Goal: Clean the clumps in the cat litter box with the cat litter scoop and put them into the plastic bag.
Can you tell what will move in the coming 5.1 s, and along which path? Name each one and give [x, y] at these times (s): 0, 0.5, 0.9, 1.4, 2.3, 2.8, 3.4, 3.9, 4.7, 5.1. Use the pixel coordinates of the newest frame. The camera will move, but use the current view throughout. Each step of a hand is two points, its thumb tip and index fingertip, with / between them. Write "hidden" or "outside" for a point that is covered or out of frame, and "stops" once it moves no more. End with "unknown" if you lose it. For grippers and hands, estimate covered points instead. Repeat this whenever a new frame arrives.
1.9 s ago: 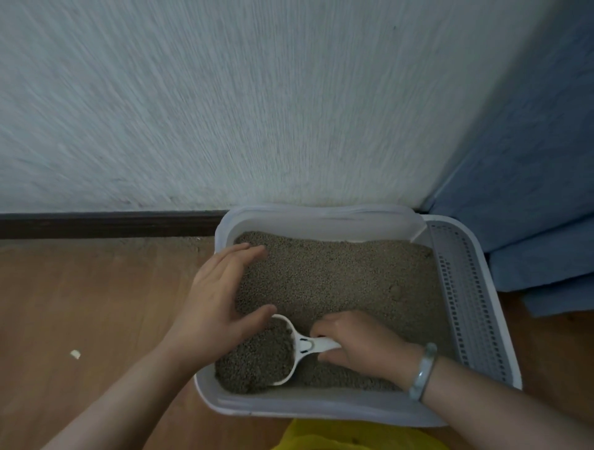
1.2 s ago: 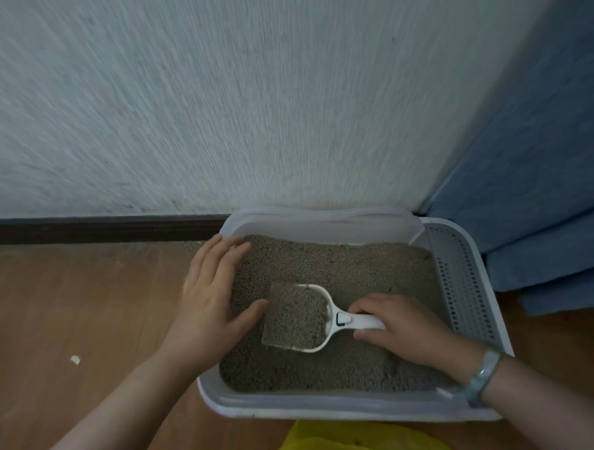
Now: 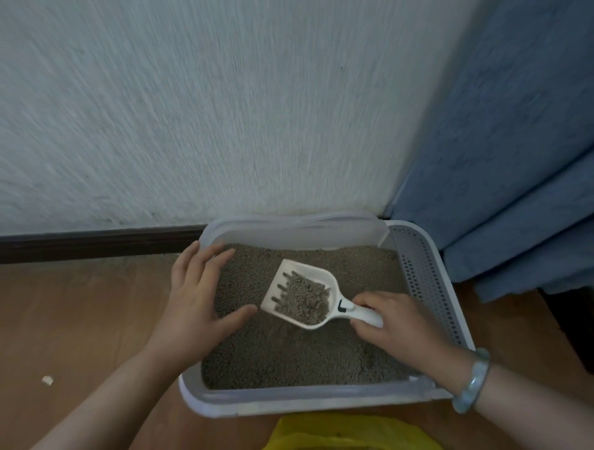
white slotted litter scoop: [333, 304] [342, 310] [345, 330] outside outside outside [359, 396] [370, 284] [353, 263] [362, 311]
left hand: [255, 308]/[234, 249] [249, 315]/[229, 249] [237, 334]/[213, 269] [235, 363]/[206, 289] [233, 364]/[207, 294] [232, 362]/[206, 292] [242, 327]/[216, 271] [244, 294]/[221, 250] [255, 293]/[225, 249] [257, 294]/[228, 248]
right hand: [350, 320]/[346, 308] [361, 332]/[357, 320] [366, 356]/[359, 337] outside outside outside [389, 424]/[380, 411] [392, 304]/[377, 289] [372, 240]/[369, 248] [369, 292]/[371, 294]

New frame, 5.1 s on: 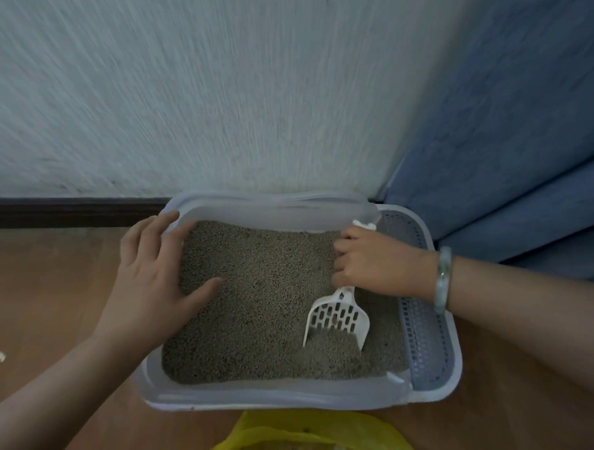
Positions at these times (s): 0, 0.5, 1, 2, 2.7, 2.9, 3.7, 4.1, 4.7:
white slotted litter scoop: [342, 302] [338, 302] [312, 282] [289, 285] [276, 270] [277, 268] [256, 315] [301, 332] [326, 319]
left hand: [221, 281]/[192, 227] [219, 279]/[191, 227] [220, 279]/[191, 226] [223, 284]/[211, 257] [294, 297]/[291, 305] [274, 295]/[278, 295] [254, 315]/[271, 291] [295, 336]/[284, 326] [320, 324]/[316, 313]
right hand: [352, 282]/[353, 285] [347, 279]/[330, 283] [332, 284]/[317, 272] [301, 317]/[299, 289] [275, 319]/[280, 288] [283, 326]/[281, 295] [375, 311]/[365, 285] [388, 308]/[383, 273] [391, 297]/[389, 269]

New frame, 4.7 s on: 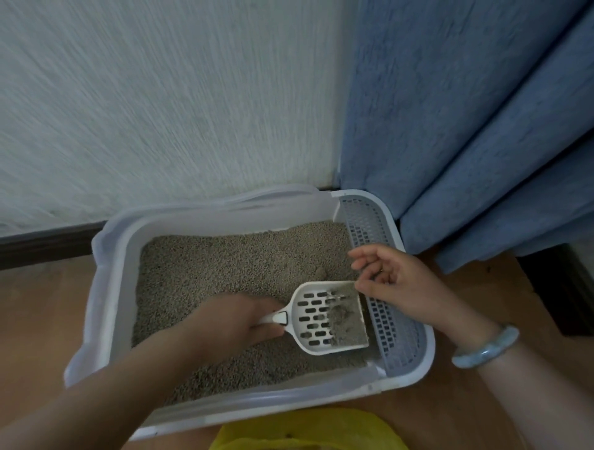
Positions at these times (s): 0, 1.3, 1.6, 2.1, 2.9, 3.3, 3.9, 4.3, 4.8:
white slotted litter scoop: [293, 318] [308, 279] [306, 280] [320, 279] [252, 277] [215, 273] [207, 339] outside outside
left hand: [285, 324]/[283, 314] [306, 284]/[293, 277] [303, 286]/[300, 273] [312, 283]/[309, 269] [242, 283]/[253, 266] [205, 284]/[221, 262] [195, 361]/[196, 342] outside outside
right hand: [353, 286]/[346, 257] [361, 270]/[357, 244] [363, 275]/[360, 233] [363, 277]/[361, 233] [363, 277]/[360, 237] [363, 275]/[358, 237] [361, 283]/[357, 244] [363, 308]/[357, 271] [367, 314]/[360, 278]

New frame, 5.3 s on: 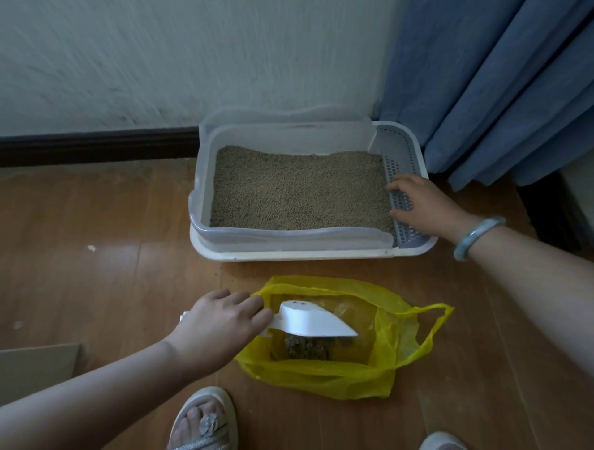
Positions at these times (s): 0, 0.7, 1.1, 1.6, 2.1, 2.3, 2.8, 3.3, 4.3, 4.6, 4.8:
white slotted litter scoop: [286, 320] [285, 193] [304, 168] [303, 163] [302, 167] [263, 169] [340, 179] [335, 174] [367, 176] [368, 188] [396, 193]
left hand: [243, 326]/[252, 325] [283, 211]/[282, 200] [312, 196]/[317, 190] [313, 181]/[318, 184] [220, 173]/[221, 156] [216, 175]/[218, 148] [215, 178]/[216, 150] [216, 181]/[215, 153] [316, 210]/[288, 200] [318, 227]/[301, 217] [318, 252]/[305, 235]
right hand: [388, 211]/[386, 186] [379, 198]/[380, 174] [339, 174]/[332, 180] [304, 195]/[306, 178] [325, 184]/[317, 168] [288, 178]/[275, 168] [371, 189]/[348, 171] [381, 181]/[363, 177] [383, 211]/[383, 195] [382, 223]/[385, 203] [412, 235]/[421, 209]

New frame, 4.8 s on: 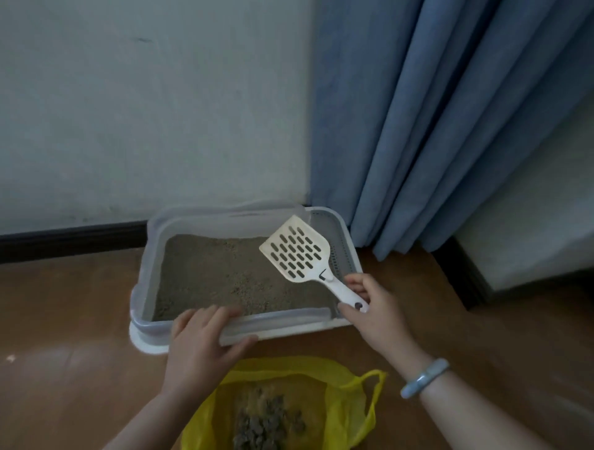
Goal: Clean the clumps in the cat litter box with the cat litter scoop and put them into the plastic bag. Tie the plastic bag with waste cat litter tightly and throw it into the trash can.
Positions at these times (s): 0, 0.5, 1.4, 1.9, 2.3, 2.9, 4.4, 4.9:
white slotted litter scoop: [319, 270] [410, 315] [381, 311] stops
yellow plastic bag: [277, 410] [277, 410] [277, 410] [277, 420] [277, 426] [272, 434] [262, 419] [252, 421]
left hand: [254, 334]/[244, 317] [273, 336]/[254, 313] [258, 368]/[247, 324] [171, 443]/[150, 419] [186, 417]/[171, 428] [255, 430]/[254, 346] [217, 339]/[211, 360] [222, 335]/[220, 355]
right hand: [339, 306]/[342, 282] [416, 349]/[428, 330] [352, 370]/[353, 361] [309, 397]/[311, 389] [289, 404]/[286, 393] [261, 404]/[243, 386] [245, 356]/[247, 348] [246, 383]/[229, 341]

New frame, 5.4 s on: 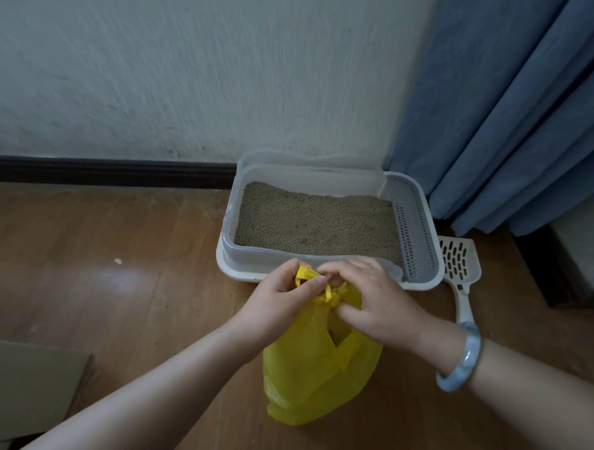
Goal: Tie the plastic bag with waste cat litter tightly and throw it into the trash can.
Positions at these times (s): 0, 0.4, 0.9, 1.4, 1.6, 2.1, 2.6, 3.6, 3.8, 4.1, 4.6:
yellow plastic bag: [320, 357] [330, 347] [329, 351] [335, 344] [332, 338] [329, 342] [341, 333] [326, 338] [321, 335] [311, 336] [334, 334]
left hand: [328, 278]/[320, 284] [330, 295]/[315, 297] [331, 299]/[314, 295] [299, 305]/[283, 314] [271, 307]/[253, 318] [319, 279]/[326, 274] [316, 291]/[330, 272] [302, 315]/[320, 284] [288, 312]/[289, 274] [268, 318]/[244, 273] [311, 283]/[318, 261]
right hand: [332, 302]/[312, 274] [333, 287]/[331, 298] [334, 290]/[324, 277] [365, 275]/[372, 261] [378, 282]/[385, 271] [364, 268]/[365, 265] [353, 273]/[357, 280] [355, 321]/[357, 292] [350, 309]/[341, 300] [340, 299]/[333, 297] [332, 271]/[328, 288]

